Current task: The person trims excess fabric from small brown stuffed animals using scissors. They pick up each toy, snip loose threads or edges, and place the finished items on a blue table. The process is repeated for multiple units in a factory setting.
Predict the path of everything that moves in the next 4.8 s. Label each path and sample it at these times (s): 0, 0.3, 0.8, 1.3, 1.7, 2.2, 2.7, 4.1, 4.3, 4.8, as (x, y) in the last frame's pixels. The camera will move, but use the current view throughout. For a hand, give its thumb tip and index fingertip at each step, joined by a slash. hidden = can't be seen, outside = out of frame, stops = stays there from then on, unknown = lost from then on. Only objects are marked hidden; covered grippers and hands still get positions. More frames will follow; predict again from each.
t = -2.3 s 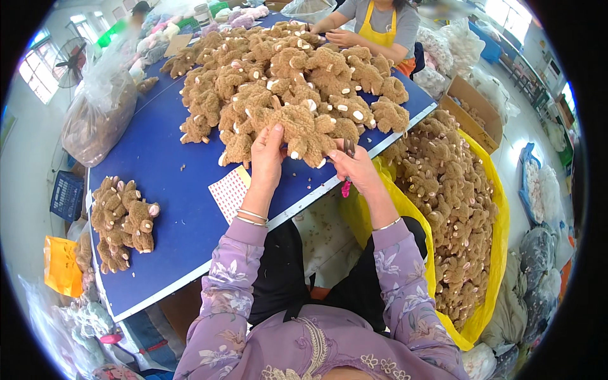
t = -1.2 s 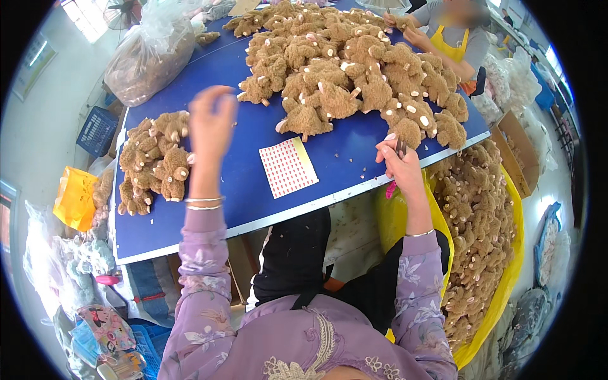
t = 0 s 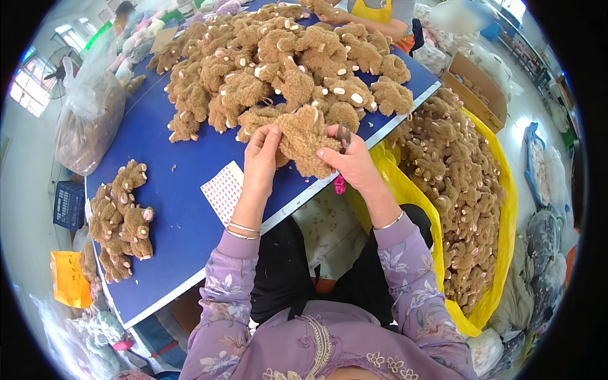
brown plush toy: (306, 141) (309, 124) (313, 130) (325, 145) (329, 137) (323, 151) (244, 113) (133, 179) stops
brown plush toy: (257, 122) (257, 122) (257, 122) (257, 122) (257, 122) (257, 122) hidden (301, 141) (289, 136) (294, 131)
thread snips with pink cord: (343, 139) (345, 140) (362, 127) (359, 130) (364, 126) (357, 130) (388, 118) (341, 144) stops
left hand: (273, 126)/(283, 129) (302, 140)/(293, 125) (308, 149)/(308, 137) (315, 156)/(310, 149) (312, 160)/(307, 154) (324, 173)/(326, 175) (264, 143)/(272, 128) (281, 128)/(289, 121) (262, 123)/(272, 115) (269, 121)/(279, 115)
right hand: (320, 149)/(321, 137) (320, 147)/(323, 134) (343, 126)/(343, 114) (338, 133)/(335, 125) (348, 128)/(343, 124) (340, 132)/(341, 132) (368, 114)/(363, 116) (316, 152)/(316, 140) (316, 151)/(319, 145) (315, 153)/(313, 144)

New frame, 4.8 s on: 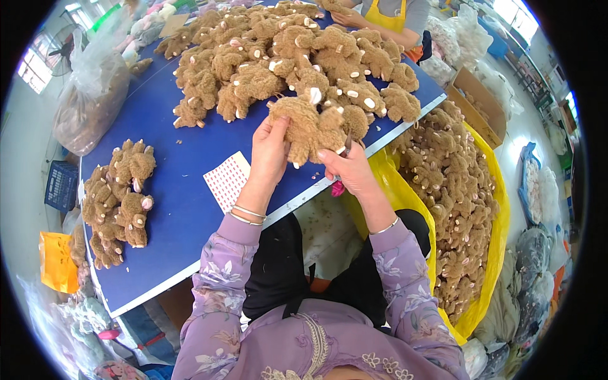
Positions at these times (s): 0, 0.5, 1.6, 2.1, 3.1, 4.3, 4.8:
brown plush toy: (307, 127) (297, 120) (304, 126) (298, 130) (306, 133) (321, 141) (316, 125)
thread snips with pink cord: (347, 146) (347, 146) (353, 143) (340, 169) (373, 147) (367, 135) (357, 138)
left hand: (280, 115)/(290, 110) (296, 120)/(302, 116) (302, 125)/(305, 119) (277, 120)/(286, 115) (283, 121)/(293, 115) (306, 128)/(320, 126) (296, 124)/(310, 122)
right hand: (324, 151)/(321, 142) (324, 146)/(327, 141) (339, 147)/(347, 146) (333, 167)/(335, 161) (348, 153)/(359, 155) (347, 133)/(347, 139) (339, 136)/(336, 134)

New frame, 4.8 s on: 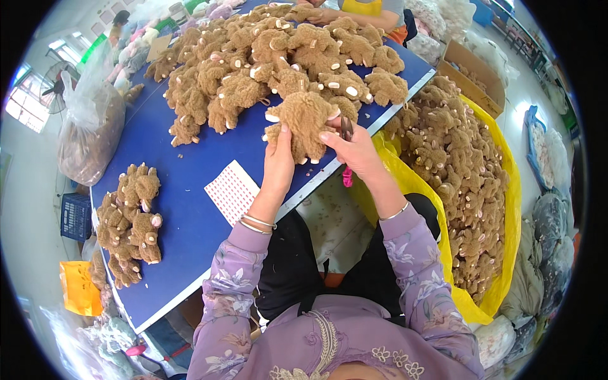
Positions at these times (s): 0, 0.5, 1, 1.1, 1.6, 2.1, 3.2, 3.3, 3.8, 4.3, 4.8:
brown plush toy: (303, 123) (299, 126) (316, 139) (316, 140) (328, 143) (328, 142) hidden hidden hidden hidden hidden
brown plush toy: (344, 107) (344, 107) (344, 107) (344, 107) (344, 107) (344, 107) (336, 137) (334, 145) (324, 139) (318, 135) (312, 136)
thread snips with pink cord: (346, 129) (347, 128) (355, 121) (356, 116) (358, 125) (359, 123) (372, 117) (367, 126) (359, 118) (342, 141) (339, 140)
left hand: (283, 125)/(298, 121) (309, 137)/(309, 124) (326, 156)/(324, 139) (328, 158)/(327, 143) (334, 161)/(333, 140) (320, 159)/(328, 138) (327, 157)/(312, 118) (335, 162)/(329, 137) (318, 152)/(323, 139) (316, 143)/(317, 132) (302, 132)/(307, 135)
right hand: (326, 130)/(325, 129) (325, 128)/(325, 128) (335, 128)/(337, 127) (337, 124)/(338, 127) (336, 130)/(332, 129) (341, 123)/(339, 132) (357, 124)/(349, 125) (356, 110)/(344, 118) (338, 118)/(336, 116) (328, 147)/(338, 141) (319, 148)/(333, 145)

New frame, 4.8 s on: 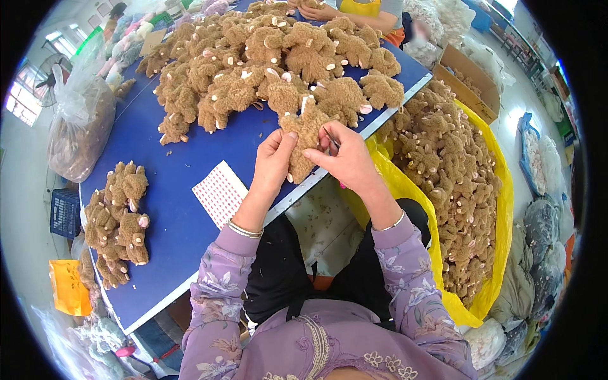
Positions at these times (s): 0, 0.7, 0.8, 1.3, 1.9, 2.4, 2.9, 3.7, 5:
brown plush toy: (304, 138) (298, 145) (296, 146) (291, 143) (299, 147) (297, 130) (318, 153) (294, 137) (304, 147)
thread snips with pink cord: (332, 142) (336, 138) (336, 138) (345, 155) (318, 150) (337, 152) (344, 159) (339, 141) (332, 137)
left hand: (294, 134)/(299, 136) (289, 132)/(286, 133) (289, 132)/(285, 132) (278, 128)/(279, 128) (289, 134)/(289, 133) (284, 129)/(289, 125) (307, 144)/(304, 131) (280, 126)/(285, 117) (278, 130)/(294, 126)
right hand: (311, 150)/(325, 148) (316, 143)/(316, 148) (317, 142)/(316, 146) (332, 132)/(331, 141) (311, 158)/(320, 149) (312, 145)/(324, 136) (324, 148)/(314, 142) (315, 146)/(318, 137) (315, 156)/(311, 144)

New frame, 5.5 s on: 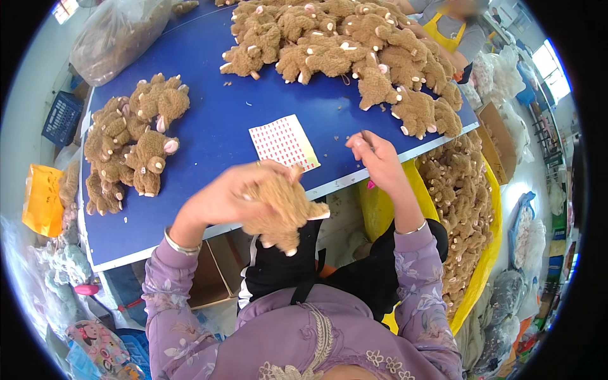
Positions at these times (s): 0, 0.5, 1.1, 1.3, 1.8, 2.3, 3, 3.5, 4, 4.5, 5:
brown plush toy: (283, 209) (304, 233) (316, 233) (321, 227) (320, 226) (321, 225) (321, 225) (321, 219) stops
thread snips with pink cord: (368, 142) (373, 195) (365, 197) (361, 202) (358, 207) (359, 205) (357, 202) (360, 203) (355, 200) (366, 197) (368, 195)
white sheet of red arrow stickers: (283, 145) (304, 166) (317, 173) (320, 173) (319, 172) (318, 172) (319, 171) stops
left hand: (272, 207)/(283, 182) (289, 238)/(289, 228) (298, 239)/(298, 228) (302, 235)/(302, 223) (304, 234)/(300, 223) (301, 234)/(303, 221) (302, 235)/(300, 223) (306, 230)/(304, 217) (308, 227)/(305, 216) stops
right hand: (355, 141)/(350, 145) (355, 195)/(358, 189) (343, 198)/(346, 195) (341, 207)/(340, 195) (341, 204)/(342, 199) (341, 205)/(346, 197) (341, 204)/(346, 201) (341, 200)/(345, 189) (344, 197)/(347, 186) (347, 198)/(352, 196) (347, 197)/(344, 187)

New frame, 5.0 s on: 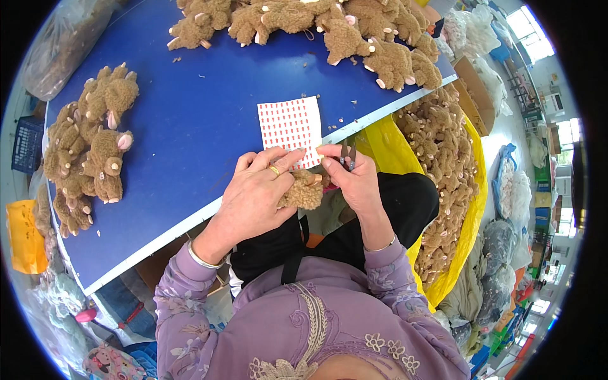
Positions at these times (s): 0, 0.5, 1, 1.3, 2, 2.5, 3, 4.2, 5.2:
brown plush toy: (302, 190) (302, 189) (303, 189) (303, 189) (302, 189) (303, 189) (289, 182) (307, 175) (317, 154)
thread snips with pink cord: (348, 157) (341, 159) (341, 162) (339, 163) (342, 168) (338, 168) (374, 170) (348, 179) (361, 180)
white sheet of red arrow stickers: (291, 133) (288, 130) (289, 130) (291, 132) (291, 134) (290, 133) (263, 128) stops
small red arrow sticker: hidden hidden hidden hidden hidden hidden (343, 174) (321, 196) hidden
left hand: (290, 201)/(285, 189) (289, 201)/(286, 187) (289, 202)/(286, 188) (290, 201)/(285, 188) (288, 199)/(285, 187) (289, 201)/(285, 187) (280, 180)/(275, 159) (290, 138)/(308, 144) (287, 134)/(302, 121)
right hand: (325, 162)/(320, 152) (320, 164)/(315, 158) (324, 166)/(322, 163) (323, 166)/(325, 163) (326, 167)/(331, 162) (325, 165)/(329, 159) (349, 176)/(352, 177) (337, 195)/(347, 190) (330, 173)/(338, 149)

